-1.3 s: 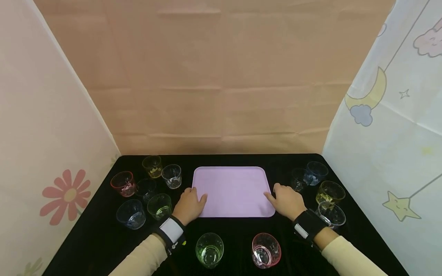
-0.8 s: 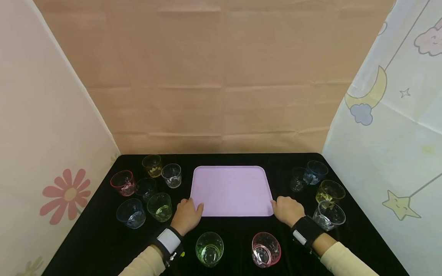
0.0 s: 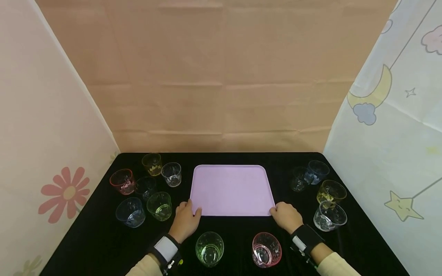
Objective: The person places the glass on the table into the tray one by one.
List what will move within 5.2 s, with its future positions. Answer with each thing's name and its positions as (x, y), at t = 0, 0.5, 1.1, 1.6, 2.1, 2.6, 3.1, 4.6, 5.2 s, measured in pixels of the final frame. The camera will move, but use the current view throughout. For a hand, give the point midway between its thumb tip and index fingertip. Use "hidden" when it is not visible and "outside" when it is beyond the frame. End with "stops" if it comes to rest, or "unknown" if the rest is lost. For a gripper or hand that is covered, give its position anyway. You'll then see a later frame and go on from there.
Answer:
green glass: (210, 250) (210, 250) (210, 250) (210, 250) (210, 249) (210, 249) (206, 219) (204, 172) (201, 169)
left hand: (196, 207) (195, 207) (200, 229) (208, 244) (214, 248) (216, 253) (214, 223) (206, 174) (203, 172)

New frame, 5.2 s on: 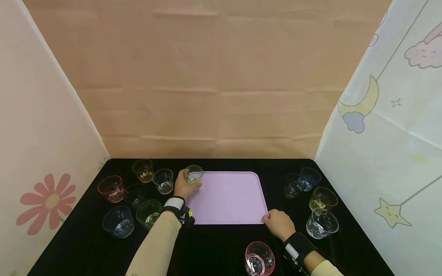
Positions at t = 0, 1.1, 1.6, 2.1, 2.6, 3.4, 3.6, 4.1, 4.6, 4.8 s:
pink glass: (259, 259) (259, 259) (259, 259) (259, 259) (259, 259) (259, 259) (259, 259) (259, 259) (258, 259) (245, 240)
left hand: (195, 178) (196, 173) (195, 172) (191, 171) (196, 179) (250, 245) (255, 249) (264, 260) (265, 264) (254, 245)

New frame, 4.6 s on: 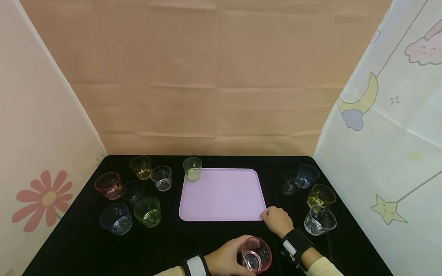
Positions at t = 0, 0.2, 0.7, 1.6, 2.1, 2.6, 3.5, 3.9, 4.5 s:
pink glass: (256, 255) (243, 237) (201, 190) (191, 184) stops
left hand: (262, 260) (251, 242) (207, 193) (194, 187) (194, 186) (195, 185) (195, 184) (193, 187) (193, 211)

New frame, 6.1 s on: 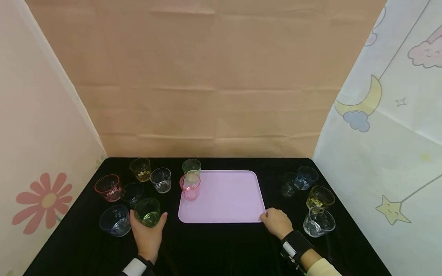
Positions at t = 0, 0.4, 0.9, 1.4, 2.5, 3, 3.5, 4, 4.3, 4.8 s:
green glass: (147, 212) (147, 211) (157, 212) (173, 209) (185, 204) stops
left hand: (147, 215) (149, 212) (161, 212) (177, 210) (189, 207) (191, 207) (190, 207) (177, 213) stops

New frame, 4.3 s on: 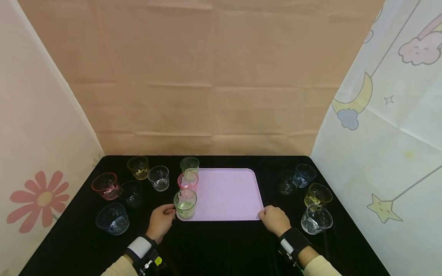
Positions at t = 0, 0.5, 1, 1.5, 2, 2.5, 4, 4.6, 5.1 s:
clear glass: (316, 219) (316, 219) (316, 219) (316, 219) (316, 219) (316, 219) (317, 221) (299, 215) (274, 206)
right hand: (268, 221) (268, 220) (269, 219) (284, 234) (338, 233) (341, 221) (326, 217) (306, 212) (277, 204)

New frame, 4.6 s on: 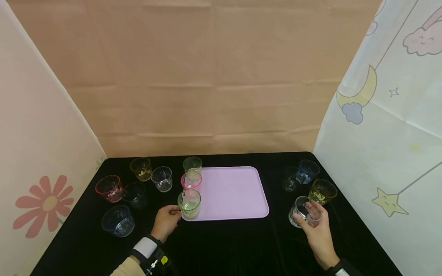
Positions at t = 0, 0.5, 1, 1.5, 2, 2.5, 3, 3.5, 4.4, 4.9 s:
clear glass: (305, 212) (279, 204) (260, 194) (247, 187) (235, 179) (224, 173) (213, 170) (212, 169) stops
right hand: (311, 209) (282, 201) (260, 194) (248, 187) (237, 179) (224, 174) (214, 170) (214, 169) stops

